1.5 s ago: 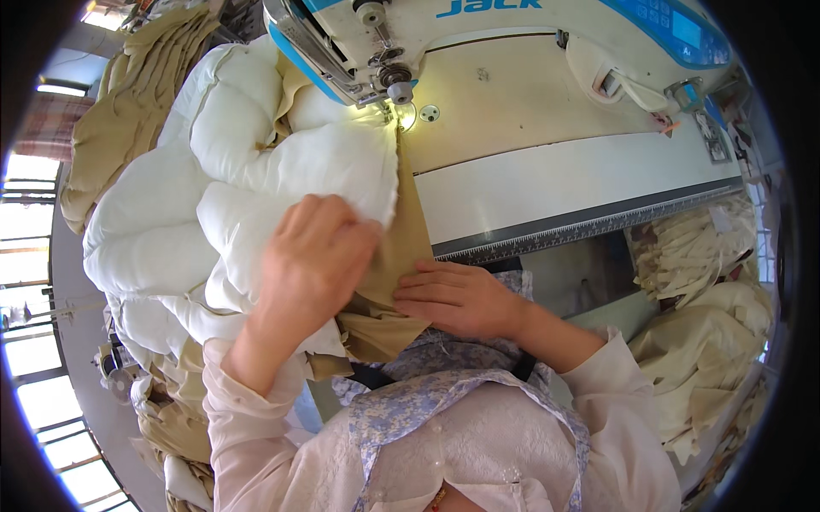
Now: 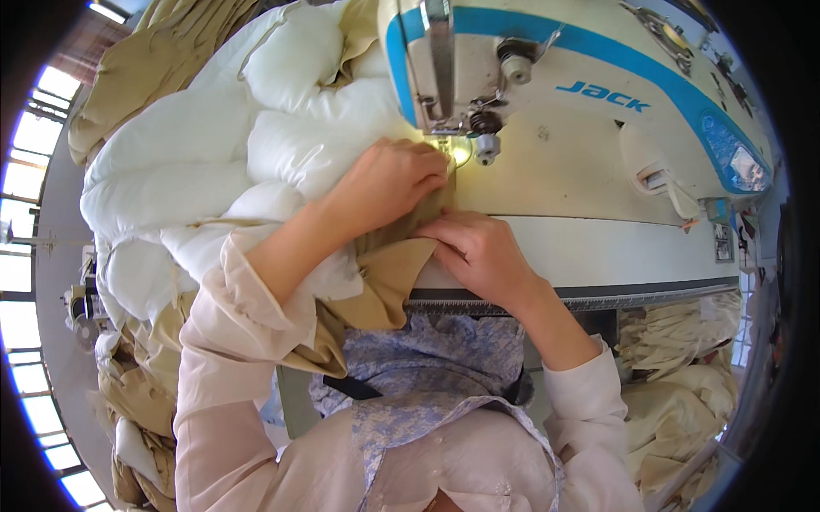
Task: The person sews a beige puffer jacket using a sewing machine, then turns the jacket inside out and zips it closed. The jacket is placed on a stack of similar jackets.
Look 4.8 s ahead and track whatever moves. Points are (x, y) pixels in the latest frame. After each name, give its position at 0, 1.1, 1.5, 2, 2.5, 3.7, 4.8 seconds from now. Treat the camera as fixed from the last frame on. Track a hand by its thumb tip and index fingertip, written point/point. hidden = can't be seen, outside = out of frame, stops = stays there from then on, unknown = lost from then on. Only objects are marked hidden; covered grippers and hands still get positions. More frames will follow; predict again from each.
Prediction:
beige puffer jacket with white lining: (250, 173) (265, 231) (268, 243) (266, 222) (272, 223) (266, 192) (276, 192)
left hand: (436, 180)/(440, 173) (287, 379)/(298, 371) (397, 322)/(415, 310) (398, 312)/(409, 296) (389, 294)/(398, 263) (411, 283)/(428, 261) (407, 250)/(408, 246)
right hand: (438, 249)/(424, 237) (368, 402)/(375, 376) (388, 405)/(383, 376) (420, 300)/(427, 272) (463, 248)/(448, 233) (384, 225)/(405, 173) (513, 185)/(531, 149)

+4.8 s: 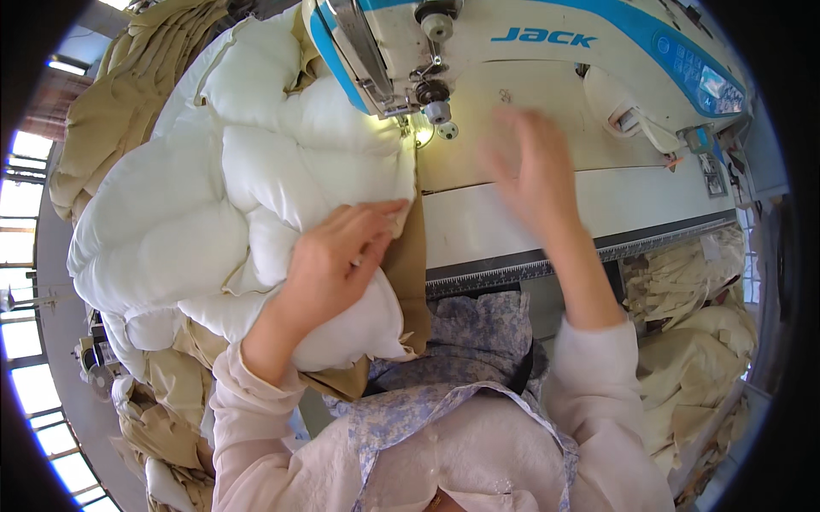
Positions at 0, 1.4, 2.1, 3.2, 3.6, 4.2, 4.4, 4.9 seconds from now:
beige puffer jacket with white lining: (243, 205) (243, 191) (246, 207) (251, 191) (249, 195) (255, 185) (249, 188) (247, 167)
left hand: (383, 238)/(384, 233) (395, 188)/(412, 172) (395, 285)/(388, 239) (404, 259)/(413, 236) (395, 242)/(404, 222) (407, 216)/(407, 211) (413, 228)/(411, 219) (410, 189)/(408, 179)
right hand: (482, 152)/(494, 112) (424, 274)/(417, 264) (434, 314)/(425, 307) (439, 255)/(438, 248) (427, 207)/(412, 182) (443, 288)/(439, 283) (445, 293)/(438, 286) (440, 255)/(435, 247)

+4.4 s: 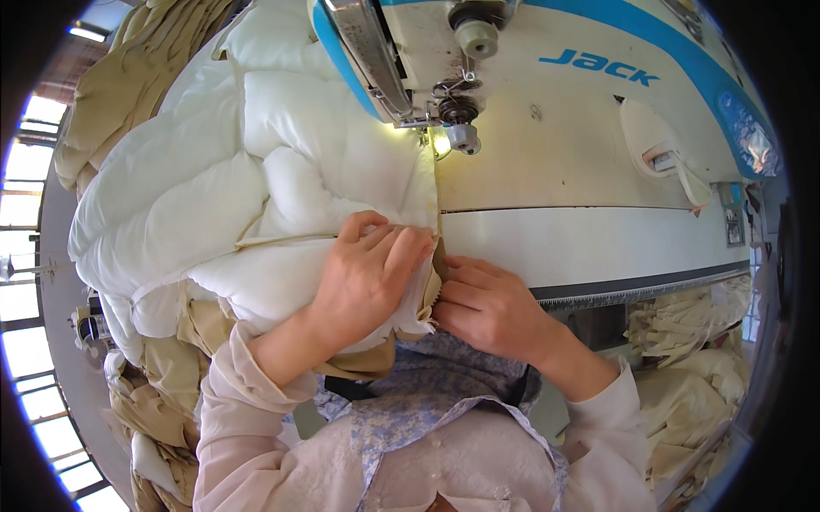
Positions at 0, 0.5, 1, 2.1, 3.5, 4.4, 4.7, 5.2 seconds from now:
beige puffer jacket with white lining: (250, 192) (250, 168) (244, 158) (228, 159) (207, 182) (225, 172) stops
left hand: (420, 250)/(419, 242) (421, 207)/(421, 197) (418, 178)/(422, 167) (411, 177)/(415, 163) (404, 240)/(398, 213) (393, 228)/(396, 217) (389, 223)/(390, 211) (421, 246)/(428, 229)
right hand: (446, 318)/(440, 311) (445, 278)/(442, 270) (451, 256)/(445, 248) (429, 242)/(436, 224) (435, 212)/(437, 195) (347, 367)/(343, 361) (467, 223)/(463, 210) (457, 190)/(441, 171)

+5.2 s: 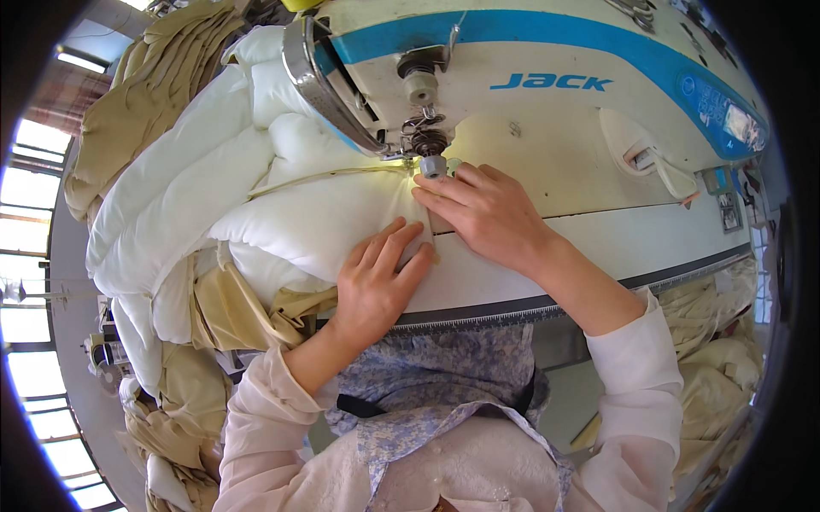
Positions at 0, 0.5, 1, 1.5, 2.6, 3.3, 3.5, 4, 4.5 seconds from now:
beige puffer jacket with white lining: (237, 205) (238, 196) (236, 193) (234, 192) (225, 193) (214, 216) (207, 220) (175, 227) (209, 280)
left hand: (417, 266)/(422, 250) (415, 262)/(425, 247) (410, 228)/(410, 211) (403, 235)/(411, 218) (389, 194)/(401, 173) (407, 177)/(415, 165) (390, 169)/(397, 150) (209, 265)/(198, 245) (245, 397)/(236, 382)
right hand: (447, 211)/(431, 194) (449, 208)/(438, 197) (434, 223)/(435, 212) (440, 223)/(445, 221) (458, 193)/(438, 181) (477, 182)/(458, 181) (483, 172)/(467, 178) (481, 228)/(460, 229) (253, 155)/(286, 100)

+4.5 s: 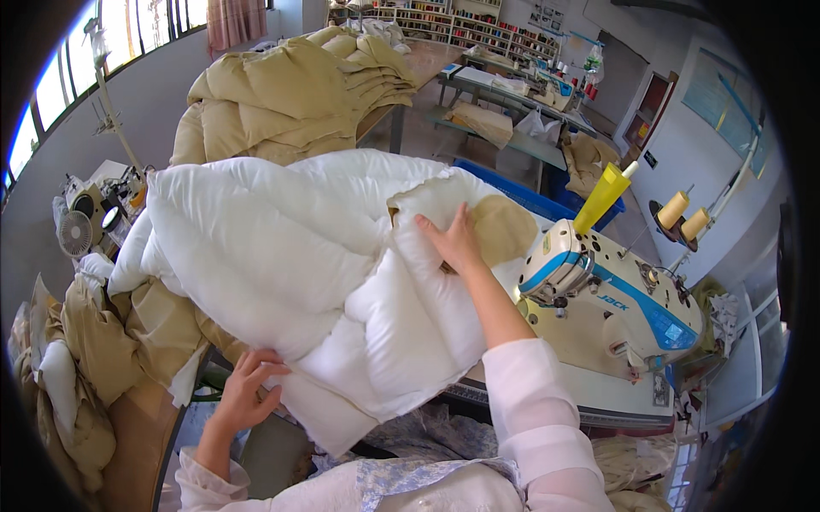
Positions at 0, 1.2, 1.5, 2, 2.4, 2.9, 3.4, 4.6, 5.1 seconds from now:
beige puffer jacket with white lining: (327, 275) (263, 290) (266, 215) (293, 234) (352, 246) (342, 286) (328, 272) (323, 282) (317, 275)
left hand: (272, 388)/(280, 370) (240, 283)/(237, 262) (222, 244)/(221, 221) (195, 244)/(193, 228) (179, 283)/(181, 269) (269, 335)/(282, 324) (239, 361)/(254, 320) (219, 373)/(271, 322) (299, 317)/(311, 285)
right hand: (420, 226)/(455, 211) (270, 496)/(219, 444) (322, 441)/(298, 386) (433, 141)/(430, 122) outside (325, 234)/(347, 156) (353, 176)/(347, 143) (362, 318)/(381, 303) (416, 264)/(437, 221)

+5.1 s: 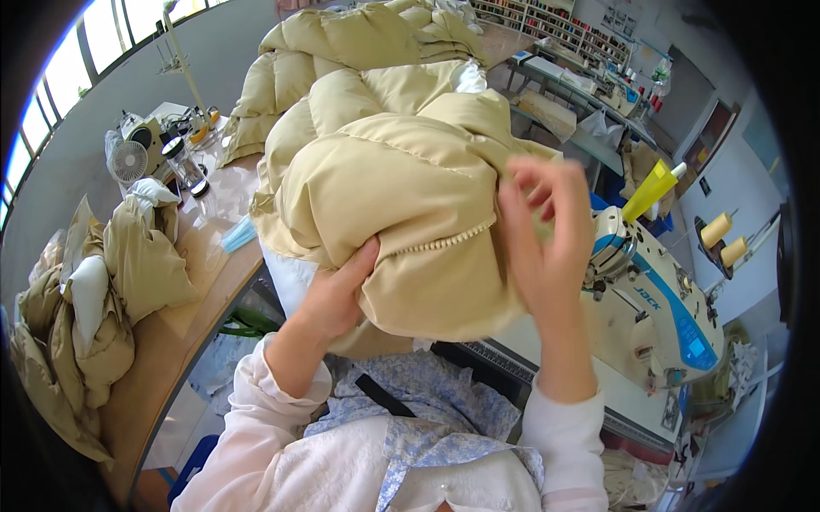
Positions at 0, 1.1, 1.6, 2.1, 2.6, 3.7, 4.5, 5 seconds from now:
beige puffer jacket with white lining: (391, 205) (432, 187) (433, 198) (438, 219) (429, 209) (438, 172) (331, 204) (385, 165)
left hand: (368, 237)/(381, 216) (454, 226)/(482, 209) (457, 232)/(479, 211) (392, 309)/(407, 281) (411, 247)/(389, 173) (183, 45)/(171, 22) (131, 60)/(132, 47) (220, 34)/(218, 24)
right hand: (490, 199)/(513, 165) (496, 269)/(506, 262) (496, 247)/(500, 243) (426, 394)/(434, 389) (498, 256)/(508, 235) (621, 35)/(567, 42) (488, 216)/(514, 195) (585, 152)/(564, 136)

